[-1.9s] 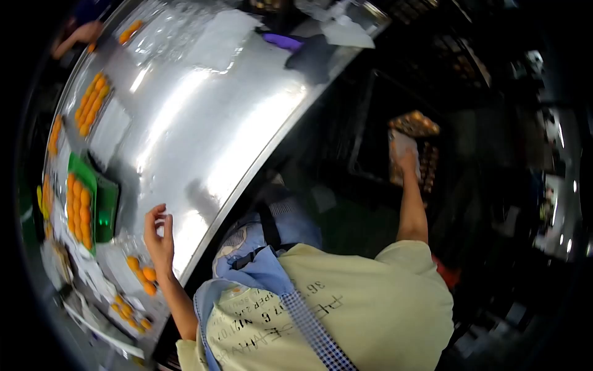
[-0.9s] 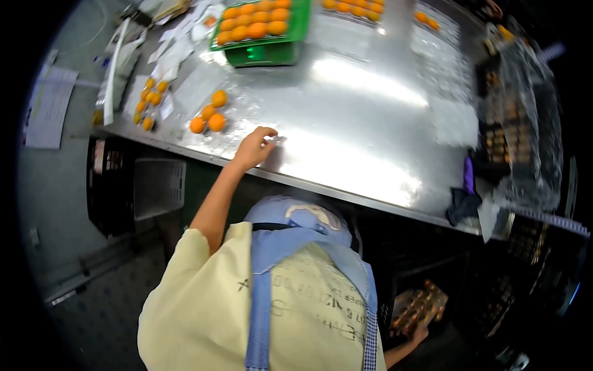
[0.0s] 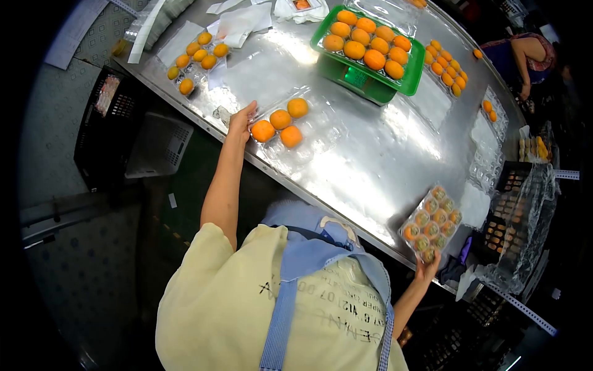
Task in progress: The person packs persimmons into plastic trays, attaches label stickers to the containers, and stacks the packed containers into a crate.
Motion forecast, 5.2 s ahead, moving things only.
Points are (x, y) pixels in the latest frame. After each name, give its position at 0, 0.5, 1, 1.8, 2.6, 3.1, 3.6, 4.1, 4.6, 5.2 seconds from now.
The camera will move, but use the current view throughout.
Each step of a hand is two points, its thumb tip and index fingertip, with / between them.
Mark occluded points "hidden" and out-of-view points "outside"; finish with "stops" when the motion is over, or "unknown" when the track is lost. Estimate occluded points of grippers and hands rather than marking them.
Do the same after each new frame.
full clear clamshell of persimmons: (431, 224) (443, 213) (430, 231) stops
clear plastic clamshell tray: (289, 128) (331, 153) (412, 172) (480, 189) (430, 186) (491, 196) (390, 216) (166, 164) (191, 147) (217, 103)
white foam sheet: (474, 206) (474, 206) (474, 206) (474, 206) (503, 206) (474, 198) (438, 99) (180, 63) (213, 82) (251, 42)
yellow-orange persimmon: (297, 108) (335, 135) (416, 151) hidden (457, 179) stops
orange persimmon with green calyx: (262, 131) (309, 173) (403, 183) hidden hidden hidden hidden hidden hidden hidden
orange persimmon with green calyx: (291, 136) (336, 168) (415, 183) hidden hidden hidden hidden hidden hidden hidden
orange persimmon with green calyx: (280, 119) (324, 154) (415, 168) hidden (467, 191) hidden hidden hidden hidden hidden
left hand: (254, 102)/(255, 106) (286, 139)/(291, 140) (396, 147)/(394, 148) (465, 185)/(474, 178) (417, 145)/(414, 139) (443, 217)/(480, 203) (370, 247)/(367, 209) (148, 147)/(138, 130) (155, 120)/(169, 114) (197, 79)/(203, 67)
right hand: (437, 251)/(435, 245) (450, 238)/(450, 237) (438, 254)/(438, 251) (459, 199)/(468, 194) (499, 226)/(502, 224) (498, 232)/(504, 217) (434, 186)/(423, 163) (142, 122)/(144, 101) (196, 93)/(199, 52) (247, 46)/(263, 33)

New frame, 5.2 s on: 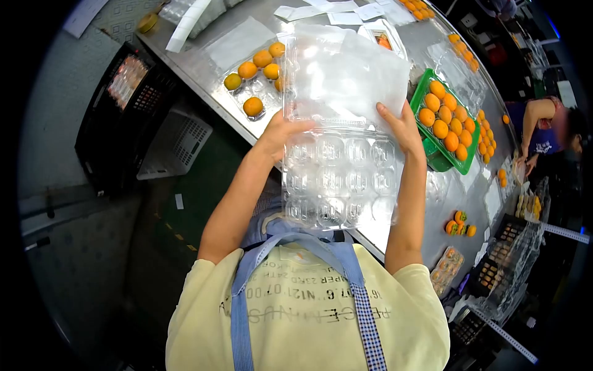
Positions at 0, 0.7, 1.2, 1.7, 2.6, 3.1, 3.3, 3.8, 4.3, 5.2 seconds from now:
clear plastic clamshell tray: (339, 167) (259, 96) (231, 71) (141, 73) outside outside outside outside stops
white foam sheet: (347, 79) (313, 34) (240, 51) (116, 94) outside outside stops
long white label strip: (188, 23) (188, 23) (188, 23) (188, 23) outside outside outside outside stops
left hand: (313, 125)/(311, 106) (236, 67)/(248, 62) (216, 45)/(227, 45) (110, 85)/(114, 82) outside outside outside (172, 4)/outside (299, 53)/(301, 48) (429, 246)/(430, 243)
right hand: (377, 108)/(386, 92) (328, 51)/(343, 25) (223, 64)/(216, 42) (207, 15)/(214, 17) outside outside outside (275, 53)/(280, 49) (347, 238)/(350, 232) (411, 295)/(412, 292)

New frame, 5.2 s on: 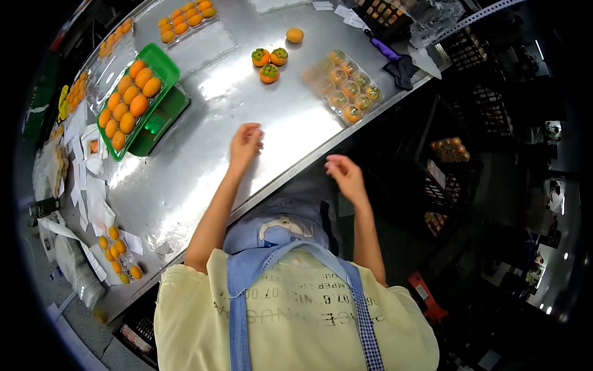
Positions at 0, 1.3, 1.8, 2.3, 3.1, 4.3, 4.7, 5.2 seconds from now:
full clear clamshell of persimmons: (343, 86) (293, 117) (240, 130) (240, 141) (238, 142) (238, 144) (247, 141) (254, 136)
left hand: (258, 132)/(259, 127) (273, 141)/(261, 138) (222, 146)/(207, 150) (207, 151)/(193, 142) (227, 189)/(224, 190) (218, 138)/(214, 131) (217, 132)/(213, 127) (201, 117)/(198, 119)
right hand: (331, 164)/(329, 158) (327, 133)/(306, 122) (270, 129)/(271, 120) (255, 181)/(243, 176) (229, 191)/(212, 188) (292, 118)/(283, 108) (299, 141)/(297, 135) (306, 126)/(304, 121)

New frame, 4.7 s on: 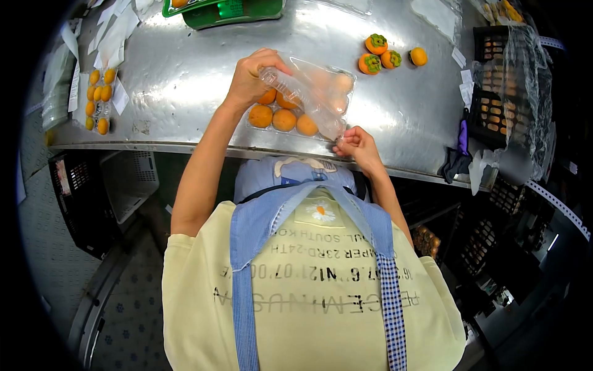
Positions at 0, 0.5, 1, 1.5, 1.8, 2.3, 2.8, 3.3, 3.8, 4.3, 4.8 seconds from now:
full clear clamshell of persimmons: (298, 104) (309, 105) (293, 102) (239, 100) (223, 98) stops
orange persimmon: hidden (298, 107) (286, 111) (236, 109) (219, 107) (207, 112) (209, 111) (216, 106) (270, 102) (553, 102) hidden
yellow-orange persimmon: hidden (345, 104) (318, 76) (254, 67) (239, 67) stops
yellow-orange persimmon: hidden (272, 86) (253, 114) (208, 122) (193, 116) (187, 121) stops
yellow-orange persimmon: hidden (296, 84) (268, 95) (217, 101) (203, 95) (196, 100) stops
left hand: (282, 74)/(284, 68) (282, 48)/(278, 47) (209, 72)/(206, 79) (153, 91)/(151, 101) (146, 81)/(131, 99) (157, 121)/(147, 117) (167, 127)/(163, 122) (169, 127)/(168, 120) (171, 126)/(170, 120) (168, 129)/(160, 124) (167, 127)/(162, 124)
right hand: (339, 144)/(342, 137) (355, 137)/(358, 131) (350, 91)/(348, 87) (293, 70)/(291, 65) (276, 76)/(277, 65) (217, 117)/(204, 98) (219, 116)/(206, 99) (223, 113)/(218, 94) (271, 113)/(263, 86) (547, 91)/(553, 104) (322, 79)/(325, 62)

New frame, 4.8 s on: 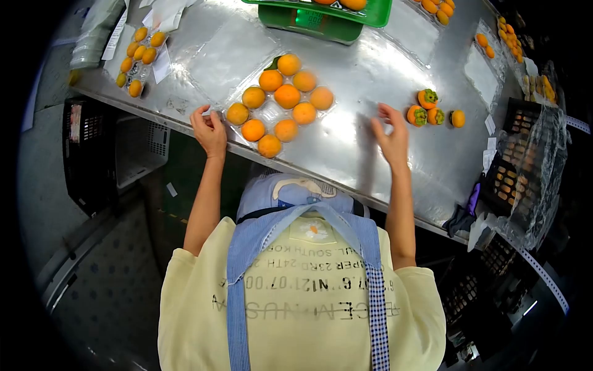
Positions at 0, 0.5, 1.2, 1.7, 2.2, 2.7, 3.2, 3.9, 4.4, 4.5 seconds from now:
yellow-orange persimmon: (304, 81) (303, 82) (258, 105) (239, 94) (238, 95) (246, 99) (257, 110) outside stops
orange persimmon: hidden outside outside outside outside (297, 79) stops
left hand: (214, 112)/(209, 107) (216, 116)/(213, 109) (244, 95)/(260, 90) (211, 85)/(235, 76) (215, 91)/(235, 84) (225, 97)/(241, 88) (238, 100)/(253, 104) (191, 106)/(200, 100) (199, 113)/(203, 109) (200, 112)/(204, 109)
right hand: (376, 120)/(383, 105) (303, 87)/(303, 73) (267, 83)/(272, 58) outside outside (295, 85)/(309, 70) (251, 117)/(247, 94) outside outside outside

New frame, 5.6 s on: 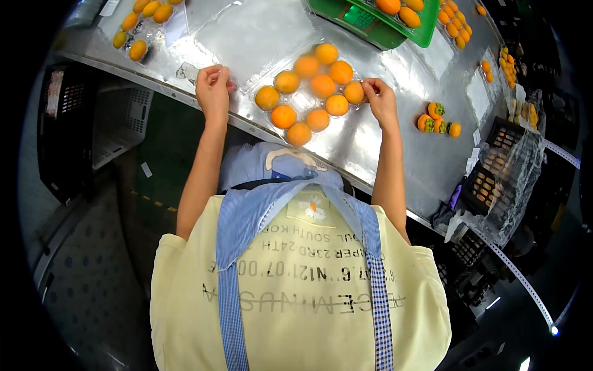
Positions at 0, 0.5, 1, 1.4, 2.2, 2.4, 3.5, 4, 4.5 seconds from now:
full clear clamshell of persimmons: (310, 94) (341, 110) (403, 176) (412, 179) (416, 184) stops
orange persimmon: (341, 72) (382, 110) (421, 199) (422, 205) (429, 205) (431, 205) (431, 205) hidden hidden
yellow-orange persimmon: (267, 97) (309, 95) (419, 153) (431, 158) (443, 158) (397, 144) (362, 104) (166, 34) (129, 24)
yellow-orange persimmon: (287, 82) (333, 91) (421, 165) (431, 173) (446, 174) (452, 175) (414, 140) (282, 98) (225, 75)
left hand: (226, 68)/(222, 68) (292, 82)/(291, 74) (433, 146)/(444, 131) (379, 122)/(389, 117) (342, 116)/(342, 104) (389, 140)/(386, 133) (356, 120)/(357, 91) (181, 38)/(170, 28) (138, 24)/(128, 23)
right hand: (365, 83)/(363, 83) (389, 128)/(387, 128) (404, 210)/(401, 208) (417, 216)/(418, 219) (434, 159)/(443, 157) (395, 155)/(408, 138) (395, 144)/(410, 134) (291, 115)/(301, 93) (245, 96)/(256, 72)

